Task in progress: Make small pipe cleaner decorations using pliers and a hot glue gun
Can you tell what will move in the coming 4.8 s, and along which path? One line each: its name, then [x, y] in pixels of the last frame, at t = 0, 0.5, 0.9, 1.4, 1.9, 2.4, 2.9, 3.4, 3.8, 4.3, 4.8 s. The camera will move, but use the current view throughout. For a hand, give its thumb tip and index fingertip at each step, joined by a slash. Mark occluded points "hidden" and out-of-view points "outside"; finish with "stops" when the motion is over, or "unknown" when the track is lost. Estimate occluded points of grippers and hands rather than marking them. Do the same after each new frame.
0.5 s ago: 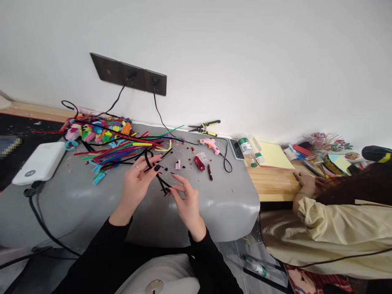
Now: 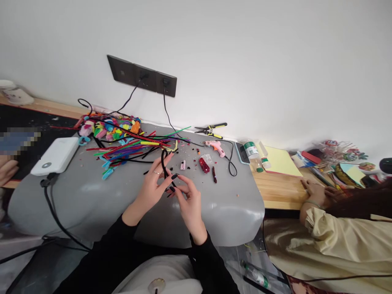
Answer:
black pipe cleaner piece: [167, 172] [168, 174] [167, 172] [167, 173] [168, 173] [169, 171] [171, 168] [175, 168] [179, 164] [181, 163] [182, 161]
left hand: [173, 172]/[173, 154] [175, 178]/[182, 165] [175, 177]/[178, 157] [177, 181]/[178, 160] [169, 169]/[171, 167] [169, 166]/[169, 164] [171, 163]/[173, 161] [170, 161]/[170, 162] [164, 158]/[164, 158] [164, 151]/[163, 153] [168, 152]/[168, 155]
right hand: [175, 188]/[176, 176] [173, 188]/[173, 190] [169, 190]/[169, 192] [171, 191]/[174, 193] [182, 183]/[179, 181] [182, 178]/[181, 174] [187, 172]/[184, 170] [191, 171]/[190, 172] [197, 166]/[195, 170] [201, 164]/[198, 166] [200, 164]/[197, 166]

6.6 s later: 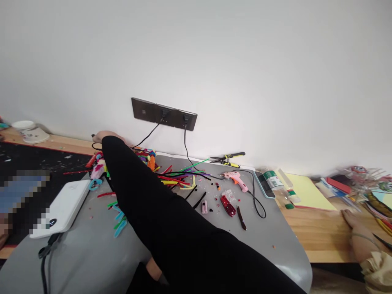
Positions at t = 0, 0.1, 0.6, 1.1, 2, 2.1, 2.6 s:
black pipe cleaner piece: hidden hidden hidden [191, 212] [201, 206] [202, 206] [191, 205]
pale pink glue gun covered in colorful bits: hidden hidden [112, 144] [146, 129] [213, 156] [215, 157] [206, 169]

